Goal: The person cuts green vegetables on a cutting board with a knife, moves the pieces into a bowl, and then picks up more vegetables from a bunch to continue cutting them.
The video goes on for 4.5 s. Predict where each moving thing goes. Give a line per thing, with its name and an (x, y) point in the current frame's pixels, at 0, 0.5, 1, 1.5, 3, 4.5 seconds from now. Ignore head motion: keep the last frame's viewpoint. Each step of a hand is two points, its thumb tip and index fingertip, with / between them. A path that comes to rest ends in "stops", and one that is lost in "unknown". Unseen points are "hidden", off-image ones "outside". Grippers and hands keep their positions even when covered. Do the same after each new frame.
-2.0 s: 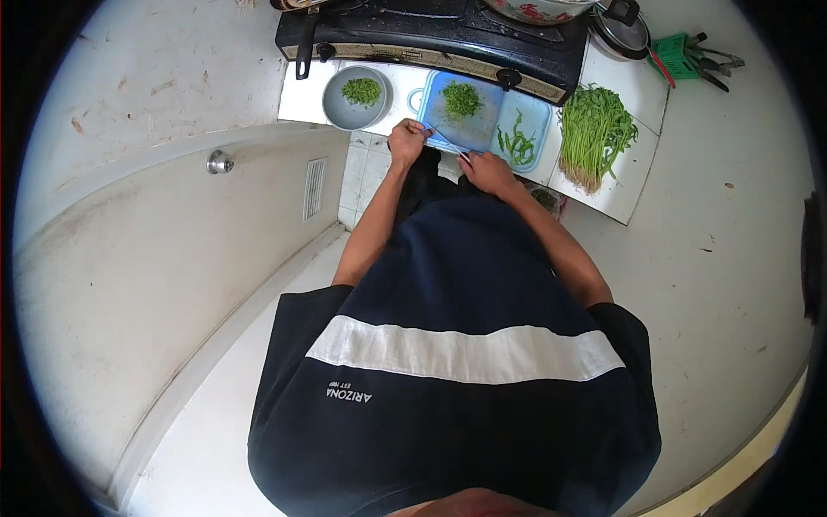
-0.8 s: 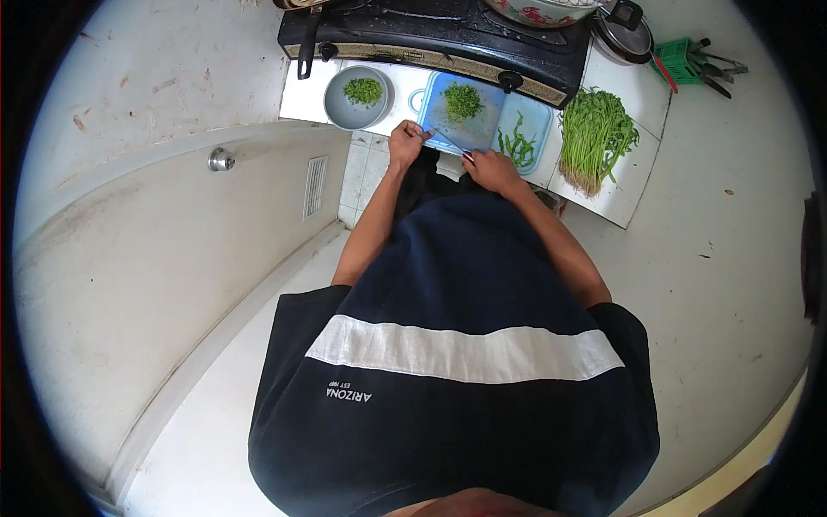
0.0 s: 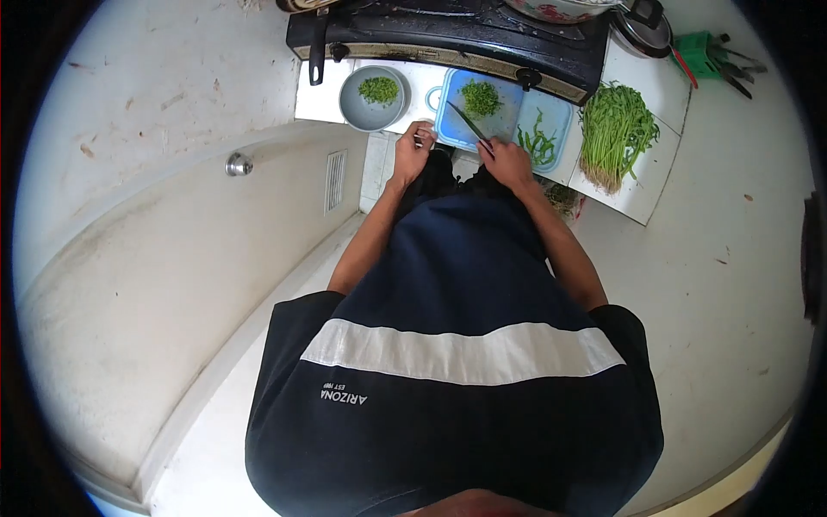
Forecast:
red-handled kitchen knife: (474, 128) (491, 134) (464, 143) (474, 131) (511, 169) (565, 209)
left hand: (433, 136)/(432, 128) (457, 123)/(474, 102) (437, 108)/(447, 92) (425, 108)/(435, 96) (489, 126)/(503, 117) (549, 153)/(546, 143)
right hand: (478, 146)/(492, 149) (494, 153)/(509, 159) (472, 164)/(487, 159) (475, 150)/(490, 153) (504, 189)/(516, 193) (555, 226)/(562, 230)

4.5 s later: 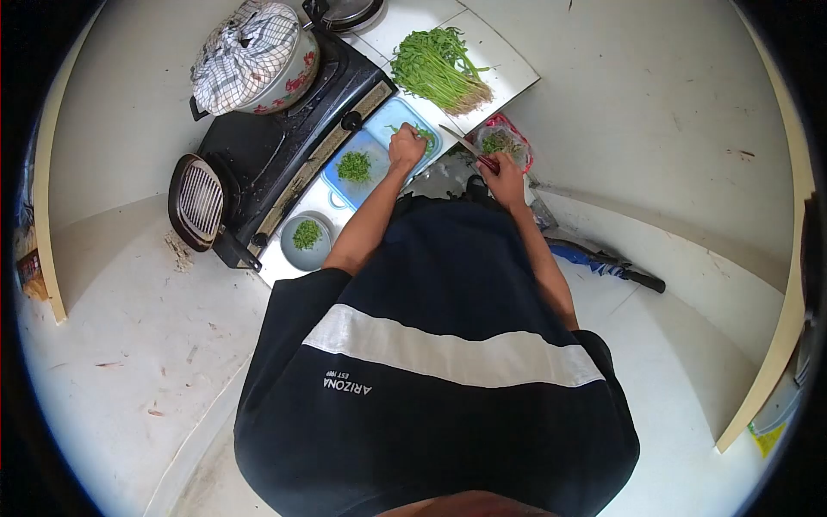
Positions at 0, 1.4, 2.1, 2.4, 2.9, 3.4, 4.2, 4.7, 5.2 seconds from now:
red-handled kitchen knife: (470, 147) (486, 154) (467, 144) (449, 109) (407, 100) (393, 89) (335, 138) (361, 174) (372, 189)
single green vegetable stem: hidden hidden (396, 131) (399, 131) (399, 129) (403, 132) (357, 174) (351, 196) (353, 196)
left hand: (423, 137)/(415, 135) (428, 138)/(428, 133) (407, 127)/(406, 124) (407, 129)/(411, 122) (408, 136)/(405, 121) (405, 146)/(386, 130) (352, 172)/(360, 165) (351, 207)/(350, 202) (356, 207)/(354, 197)
right hand: (480, 164)/(490, 160) (492, 170)/(503, 167) (475, 159)/(484, 156) (442, 133)/(448, 132) (409, 131)/(408, 128) (408, 116)/(408, 113) (351, 158)/(350, 154) (370, 184)/(384, 180) (383, 196)/(397, 188)

